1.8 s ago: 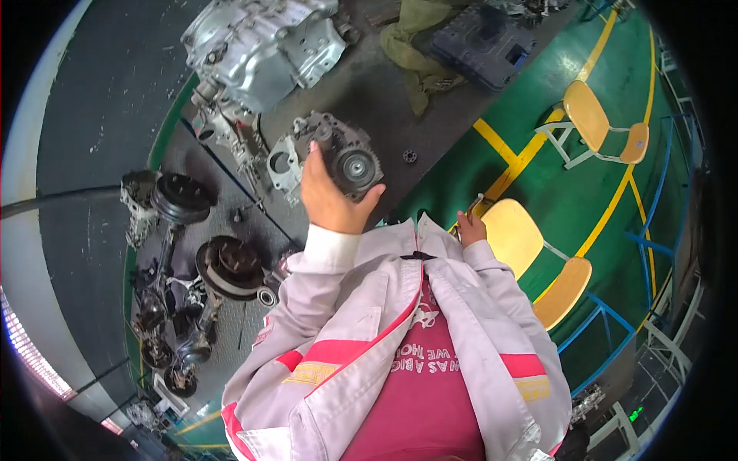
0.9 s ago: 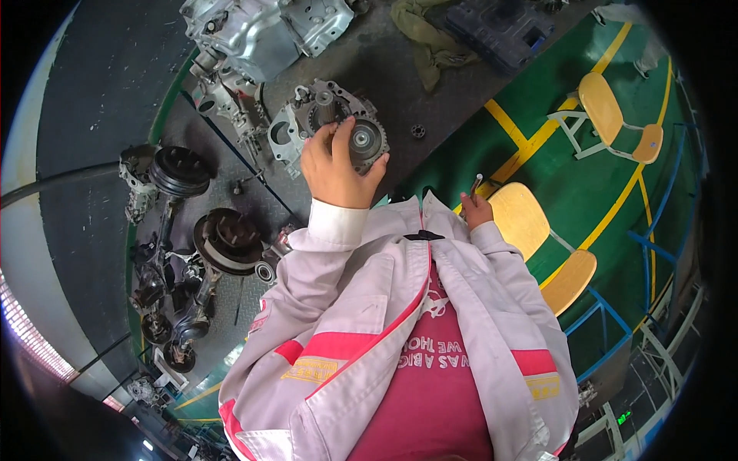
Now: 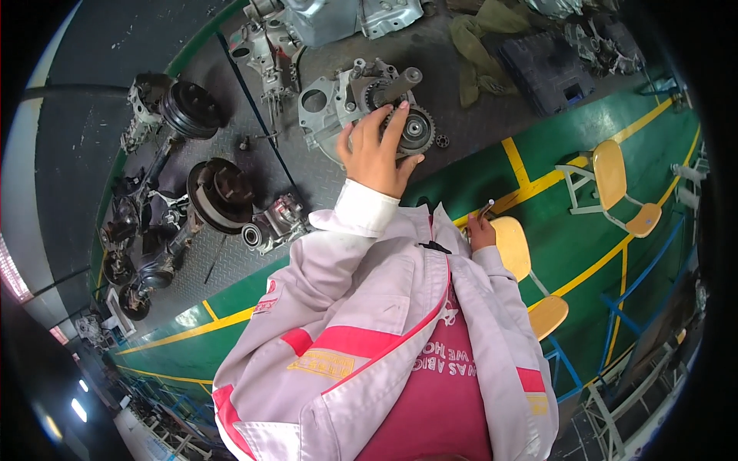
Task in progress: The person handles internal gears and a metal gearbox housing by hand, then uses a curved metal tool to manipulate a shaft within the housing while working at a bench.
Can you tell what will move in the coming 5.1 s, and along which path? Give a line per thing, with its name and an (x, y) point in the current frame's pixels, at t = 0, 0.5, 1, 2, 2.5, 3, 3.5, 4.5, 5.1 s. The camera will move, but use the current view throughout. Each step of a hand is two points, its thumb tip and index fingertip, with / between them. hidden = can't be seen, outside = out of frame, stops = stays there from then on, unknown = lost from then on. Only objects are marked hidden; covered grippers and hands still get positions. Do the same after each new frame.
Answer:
gray metal gearbox housing with gears and shafts: (355, 101) (355, 101) (355, 101) (355, 101) (355, 101) (355, 101) (351, 115) (386, 131) (430, 129)
curved metal speed wrench: (482, 212) (474, 208) (464, 206) (462, 210) (472, 211) (498, 153) (439, 126) (530, 166) (556, 167)
small dark metal part: hidden hidden hidden hidden (326, 106) (310, 131) hidden hidden hidden
left hand: (418, 160)/(408, 111) (359, 137)/(344, 108) (374, 123)/(373, 75) (379, 119)/(389, 77) (337, 117)/(325, 89) (323, 131)/(304, 126) (312, 85)/(323, 96) (325, 113)/(322, 128) (320, 155)/(326, 166)
right hand: (471, 215)/(469, 225) (466, 209)/(465, 221) (453, 209)/(454, 219) (453, 211)/(454, 223) (464, 212)/(464, 221) (509, 107)/(540, 100) (453, 74)/(444, 76) (549, 125)/(544, 133) (565, 148)/(562, 155)

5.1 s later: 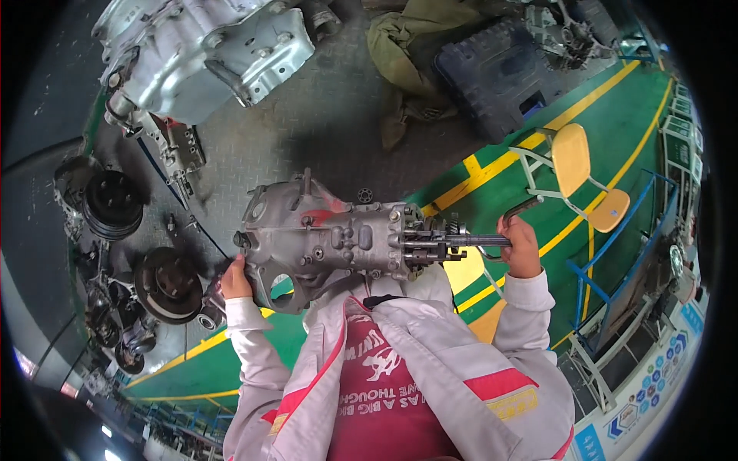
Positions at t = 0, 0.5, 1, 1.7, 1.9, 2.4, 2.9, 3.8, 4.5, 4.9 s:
gray metal gearbox housing with gears and shafts: (334, 240) (293, 219) (280, 215) (275, 205) (277, 207) (277, 216) (276, 213) (276, 196) (285, 200) (269, 214)
curved metal speed wrench: (494, 251) (432, 185) (422, 175) (439, 239) (416, 289) (376, 308) (349, 281) (374, 334) (381, 265) (351, 301)
small dark metal part: hidden hidden hidden (230, 274) (235, 270) (241, 268) (240, 264) (237, 252) (245, 254) (249, 259)
left hand: (237, 256)/(247, 260) (206, 269)/(210, 266) (230, 280)/(236, 279) (227, 261)/(236, 262) (234, 257)/(241, 258) (241, 257)/(247, 258) (240, 255)/(244, 249) (237, 244)/(230, 243) (245, 246)/(238, 245) (248, 254)/(250, 251)
right hand: (509, 225)/(504, 235) (433, 154)/(433, 157) (399, 124)/(407, 134) (447, 183)/(451, 207) (459, 235)/(450, 261) (409, 269)/(402, 280) (342, 258)/(367, 257) (351, 284)/(380, 290) (362, 248)/(387, 250) (366, 245)/(360, 230)

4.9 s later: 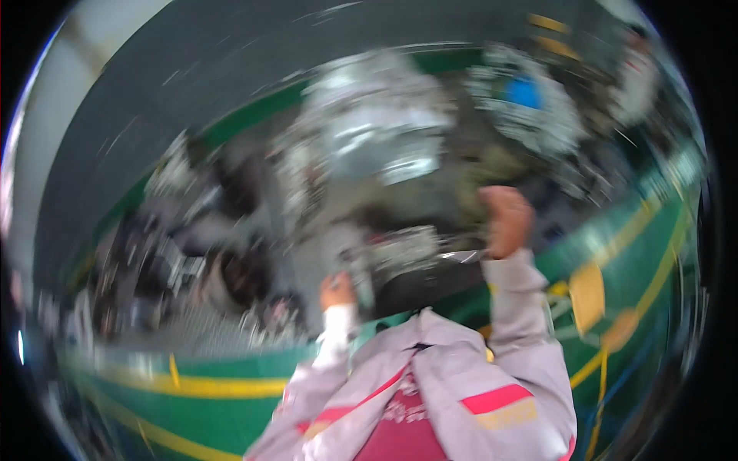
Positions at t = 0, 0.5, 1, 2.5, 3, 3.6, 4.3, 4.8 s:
curved metal speed wrench: (464, 256) (484, 265) (441, 261) (477, 269) (485, 276) (455, 248) (495, 263) (455, 232)
small dark metal part: (339, 281) (344, 286) (344, 288) (344, 285) (347, 282) hidden hidden (424, 290)
left hand: (343, 276)/(340, 279) (352, 275)/(344, 282) (354, 278)/(348, 284) (352, 272)/(348, 281) (348, 275)/(342, 282) outside (350, 394)/(353, 386) (424, 287)/(419, 284)
right hand: (485, 213)/(484, 207) (491, 199)/(496, 211) (475, 229)/(482, 237) (492, 193)/(489, 205) (496, 211)/(492, 223) (508, 203)/(502, 212) (516, 197)/(508, 196) (510, 218)/(502, 213)

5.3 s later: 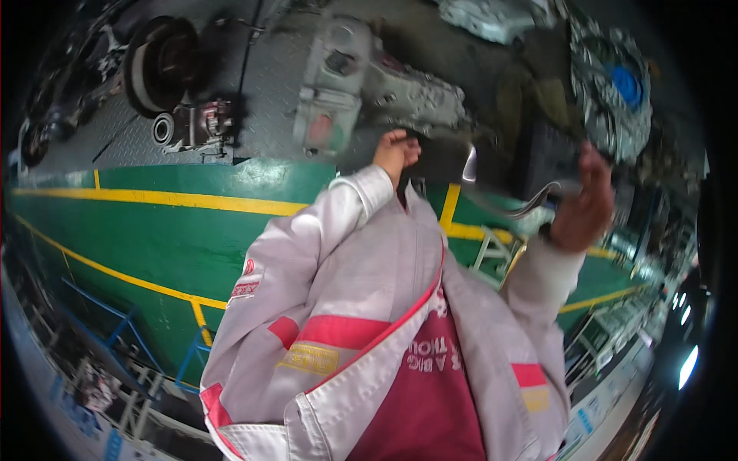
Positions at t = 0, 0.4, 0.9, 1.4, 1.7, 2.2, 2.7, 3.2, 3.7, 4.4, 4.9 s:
curved metal speed wrench: (513, 212) (520, 155) (535, 193) (531, 176) (470, 183) (456, 186) (453, 168) (463, 167) (461, 164) (474, 197) (474, 127)
small dark metal part: (405, 141) (411, 135) (408, 147) (404, 158) (337, 178) (323, 155) (321, 155) stops
left hand: (405, 140)/(403, 129) (415, 141)/(409, 129) (426, 122)/(423, 121) (402, 163)/(400, 141) (330, 164)/(333, 166) (313, 147)/(310, 143) (312, 143)/(309, 146) (308, 145)/(312, 146) (308, 146)/(309, 147) (312, 145)/(308, 148) (305, 150)/(310, 148)
right hand: (591, 179)/(583, 164) (638, 229)/(609, 241) (639, 280)/(603, 289) (648, 298)/(606, 303) (648, 256)/(598, 263) (629, 222)/(580, 237) (632, 209)/(584, 217) (645, 213)/(597, 220) (633, 158)/(581, 170) (600, 110)/(577, 143) (594, 157)/(566, 174)

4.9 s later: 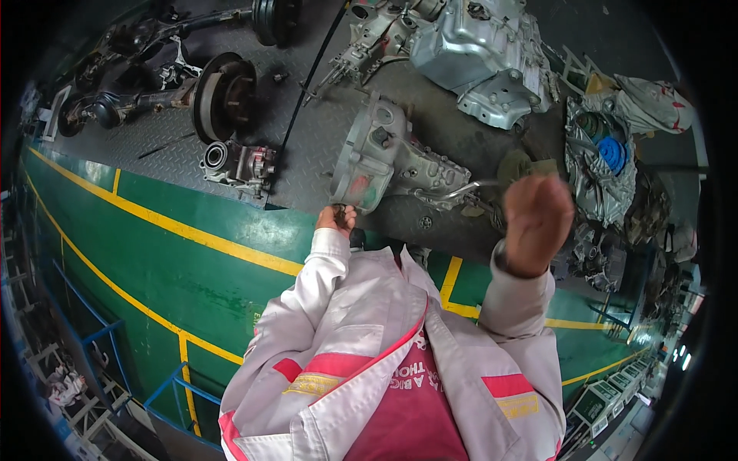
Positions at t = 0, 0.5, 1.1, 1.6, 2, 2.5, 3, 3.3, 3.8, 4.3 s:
curved metal speed wrench: (475, 186) (444, 193) (478, 203) (478, 204) (481, 255) (484, 246) (513, 202) (502, 215) (514, 192) (492, 207)
small dark metal part: (341, 216) (347, 241) (397, 243) (405, 214) (411, 202) (412, 206) (408, 201) stops
left hand: (333, 209)/(337, 208) (344, 254)/(353, 220) (395, 223)/(402, 227) (400, 199)/(409, 203) (411, 185)/(414, 195) (408, 188)/(411, 195) (407, 185)/(412, 191) stops
right hand: (554, 195)/(538, 212) (511, 206)/(504, 226) (563, 179)/(549, 178) (556, 204)/(547, 194) (558, 215)/(549, 208) (560, 233)/(546, 239) (549, 234)/(544, 254) (532, 234)/(529, 252) (544, 221)/(537, 234) (519, 223)/(520, 236)

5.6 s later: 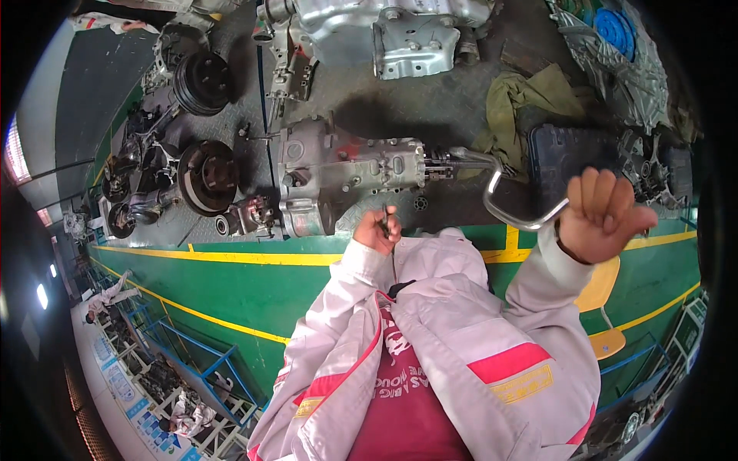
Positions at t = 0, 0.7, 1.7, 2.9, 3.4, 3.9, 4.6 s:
curved metal speed wrench: (507, 217) (391, 138) (424, 101) (409, 177) (422, 178) (411, 138) (403, 174)
small dark metal part: (385, 225) (352, 255) (368, 236) (363, 231) (377, 209) (379, 213) hidden
left hand: (379, 212)/(389, 210) (343, 243)/(352, 237) (362, 221)/(369, 219) (350, 214)/(359, 221) (374, 182)/(369, 195) (379, 185)/(372, 199) (414, 219)/(414, 217)
right hand: (652, 220)/(609, 223) (396, 27)/(394, 55) outside (417, 80)/(439, 113) (489, 91)/(480, 112) (467, 64)/(468, 86) (404, 148)/(402, 136)

